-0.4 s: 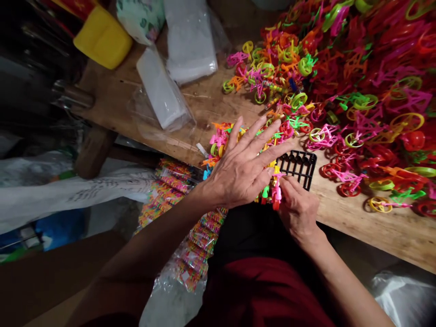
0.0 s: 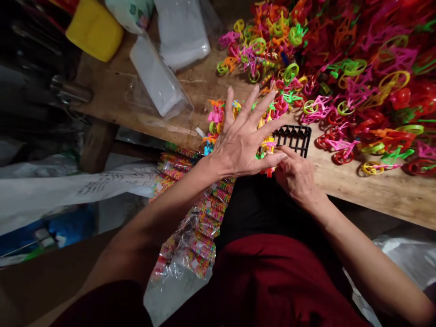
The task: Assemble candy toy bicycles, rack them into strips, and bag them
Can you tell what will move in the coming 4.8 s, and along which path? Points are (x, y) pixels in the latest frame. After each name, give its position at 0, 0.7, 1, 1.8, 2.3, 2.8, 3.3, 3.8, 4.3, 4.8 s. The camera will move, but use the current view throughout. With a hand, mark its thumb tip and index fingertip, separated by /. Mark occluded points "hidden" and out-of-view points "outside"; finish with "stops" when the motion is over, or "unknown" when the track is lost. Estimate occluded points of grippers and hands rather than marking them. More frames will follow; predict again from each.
pink toy bicycle with red and yellow wheels: (271, 163) (270, 159) (275, 153) (265, 155) (286, 151) (332, 168) (323, 174) (288, 162) (284, 150) (274, 152)
left hand: (287, 157)/(289, 121) (278, 161)/(274, 141) (281, 160)/(284, 135) (282, 164)/(283, 135) (282, 142)/(290, 114) (276, 183)/(279, 168) (272, 178)/(270, 159) (264, 181)/(268, 168) (259, 177)/(263, 171) (258, 178)/(263, 176)
right hand: (276, 162)/(270, 163) (272, 161)/(266, 162) (291, 167)/(280, 154) (270, 158)/(266, 161) (279, 157)/(279, 165) (307, 175)/(305, 172) (304, 176)/(300, 169) (284, 159)/(281, 160) (280, 152)/(275, 152) (275, 153)/(273, 156)

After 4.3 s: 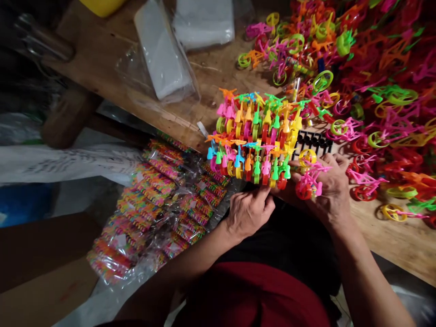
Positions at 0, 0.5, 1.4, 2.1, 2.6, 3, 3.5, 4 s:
pink toy bicycle with red and yellow wheels: (308, 175) (295, 174) (262, 159) stops
pink toy bicycle with red wheels: (363, 181) (363, 181) (363, 181) (349, 167) (349, 178) (348, 190) (366, 217) (368, 203)
small candy tube: hidden hidden (349, 218) (388, 210) (375, 200) (393, 205) (424, 233) (402, 226)
left hand: (264, 195)/(270, 188) (262, 195)/(268, 194) (276, 159)/(311, 125) (342, 171)/(347, 163) (369, 173)/(355, 175) (368, 197)/(348, 197) (385, 245)/(372, 211) (392, 217)/(361, 204)
right hand: (297, 173)/(288, 171) (291, 172)/(285, 175) (351, 208)/(340, 200) (386, 221)/(371, 216) (385, 211)/(363, 198) (394, 213)/(385, 201) (403, 232)/(386, 226) (392, 225)/(372, 213)

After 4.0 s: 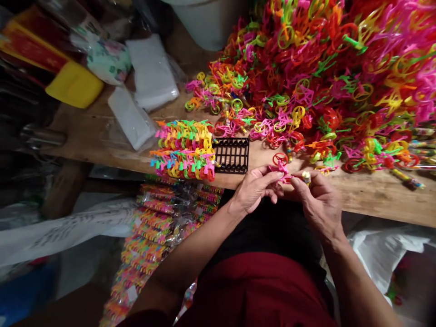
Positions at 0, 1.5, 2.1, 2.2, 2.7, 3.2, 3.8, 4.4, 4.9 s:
pink toy bicycle with red wheels: (281, 171) (292, 196) (302, 201) (300, 196) (284, 178) (293, 206) (241, 161) (237, 146) (227, 146)
small candy tube: (305, 178) (298, 195) (308, 201) (306, 198) (287, 185) (285, 216) hidden hidden hidden
left hand: (288, 174)/(285, 174) (292, 200)/(295, 202) (310, 205)/(300, 204) (311, 203)/(301, 201) (291, 193)/(282, 187) (288, 206)/(285, 198) (207, 129)/(216, 129) (213, 139)/(224, 135) (213, 139)/(223, 136)
right hand: (293, 179)/(293, 177) (302, 202)/(302, 197) (314, 208)/(309, 201) (311, 205)/(307, 197) (288, 191)/(290, 186) (284, 221)/(283, 210) (239, 168)/(237, 173) (233, 151)/(231, 149) (234, 152)/(231, 157)

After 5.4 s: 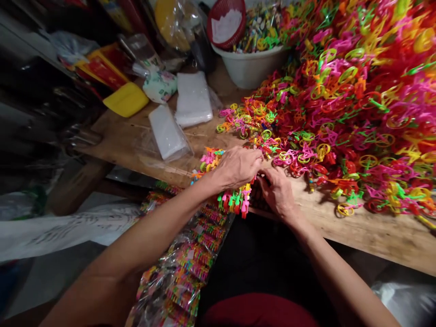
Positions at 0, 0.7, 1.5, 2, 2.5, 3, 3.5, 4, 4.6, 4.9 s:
orange toy bicycle with yellow wheels: hidden (289, 120) (276, 186) (261, 196) (253, 198) stops
pink toy bicycle with red wheels: hidden hidden hidden hidden hidden hidden (303, 158) (306, 160) (264, 170) (267, 168)
left hand: (259, 158)/(258, 162) (254, 159)/(259, 154) (259, 158)/(266, 147) (256, 169)/(260, 152) (255, 165)/(264, 154) (252, 183)/(253, 158) (264, 199)/(260, 154) (263, 182)/(262, 151) (258, 158)/(256, 162) (258, 158)/(259, 160)
right hand: (261, 174)/(256, 173) (293, 123)/(293, 121) (286, 191)/(281, 185) (261, 201)/(256, 199) (256, 201)/(251, 203) (266, 195)/(261, 191) (274, 183)/(269, 176) (308, 162)/(308, 163) (266, 173)/(259, 175) (266, 173)/(263, 176)

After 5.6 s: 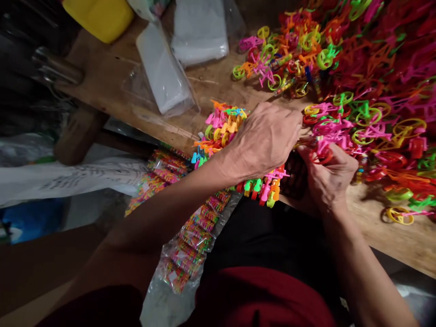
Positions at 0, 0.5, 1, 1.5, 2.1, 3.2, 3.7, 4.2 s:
pink toy bicycle with red wheels: (323, 145) (307, 145) (291, 154) (293, 157) (293, 157) (293, 157) hidden hidden
pink and orange toy bicycle with red wheel: hidden hidden hidden hidden (400, 168) (340, 194) (302, 182) (298, 185)
left hand: (300, 126)/(294, 132) (299, 128)/(295, 137) (305, 120)/(311, 116) (307, 141)/(305, 141) (310, 133)/(309, 131) (309, 161)/(317, 118) (301, 156)/(318, 125) (309, 195)/(310, 169)
right hand: (303, 147)/(303, 152) (300, 153)/(298, 165) (294, 155)/(287, 162) (359, 175)/(363, 161) (394, 178)/(396, 165) (334, 200)/(333, 191) (301, 189)/(287, 179) (301, 190)/(289, 180)

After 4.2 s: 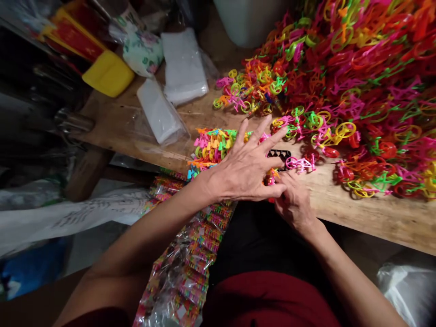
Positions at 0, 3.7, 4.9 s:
small candy tube: hidden (344, 179) (409, 210)
right hand: (277, 188)/(266, 181) (351, 187)/(342, 175) (394, 212)/(405, 205)

